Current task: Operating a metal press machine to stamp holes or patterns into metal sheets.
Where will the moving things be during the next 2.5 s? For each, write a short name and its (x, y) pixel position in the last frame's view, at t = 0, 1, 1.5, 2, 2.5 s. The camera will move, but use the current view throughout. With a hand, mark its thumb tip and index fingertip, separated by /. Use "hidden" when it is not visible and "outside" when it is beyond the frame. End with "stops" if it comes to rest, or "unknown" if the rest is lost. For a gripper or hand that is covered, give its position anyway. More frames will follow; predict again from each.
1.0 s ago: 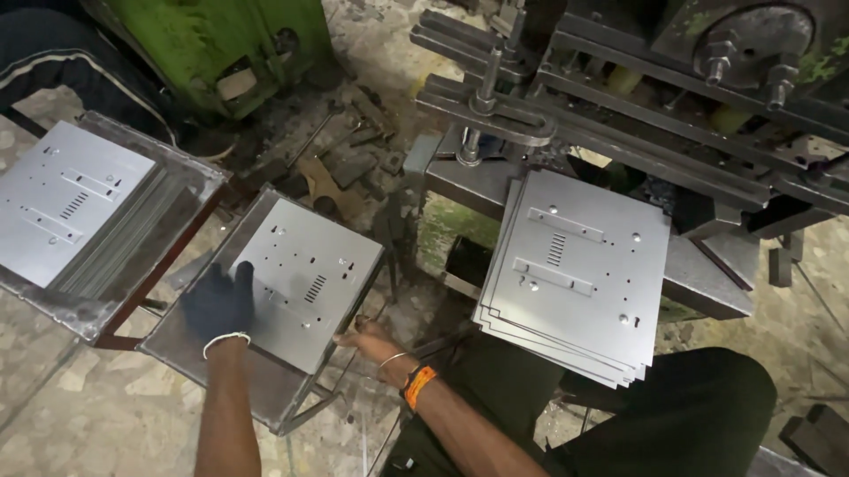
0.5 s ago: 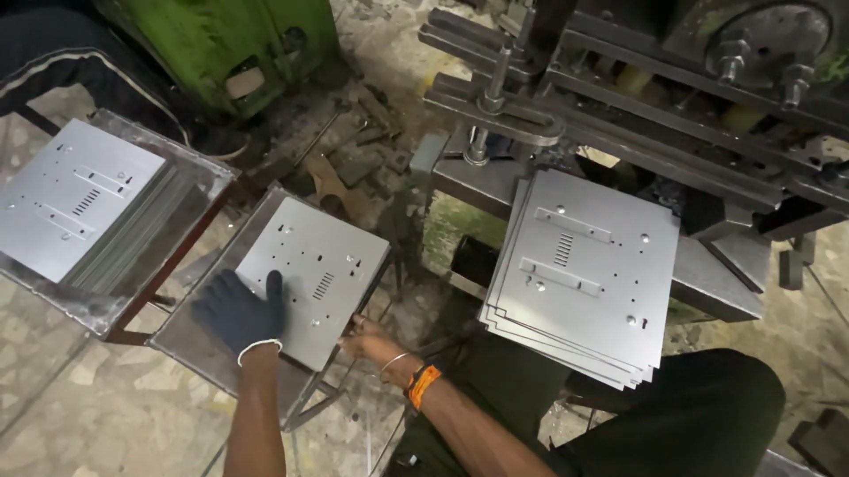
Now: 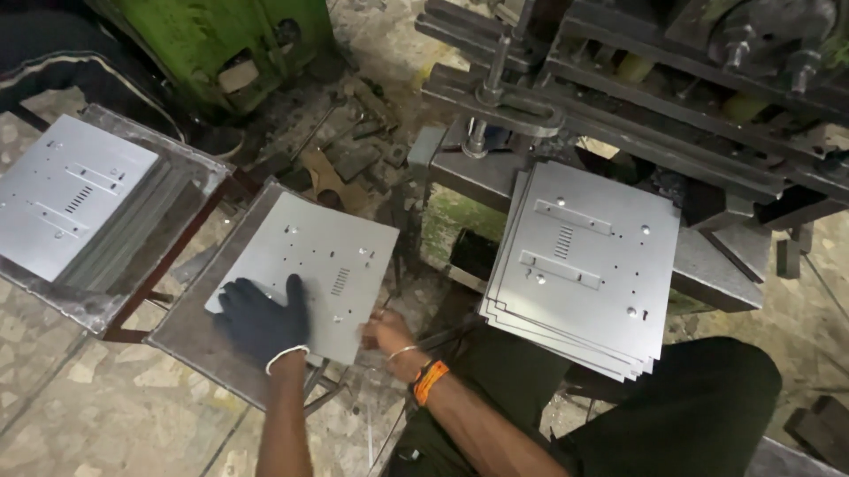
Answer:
perforated silver metal sheet: (310, 277) (358, 259) (627, 276) (641, 217) (640, 209)
left hand: (297, 279)/(235, 279) (237, 257)/(269, 268) (474, 245)/(489, 222) (568, 224)/(577, 203) (577, 194)/(582, 189)
right hand: (361, 325)/(356, 318) (418, 312)/(422, 301) (718, 314)/(711, 298) (718, 237)/(710, 252) (712, 228)/(708, 250)

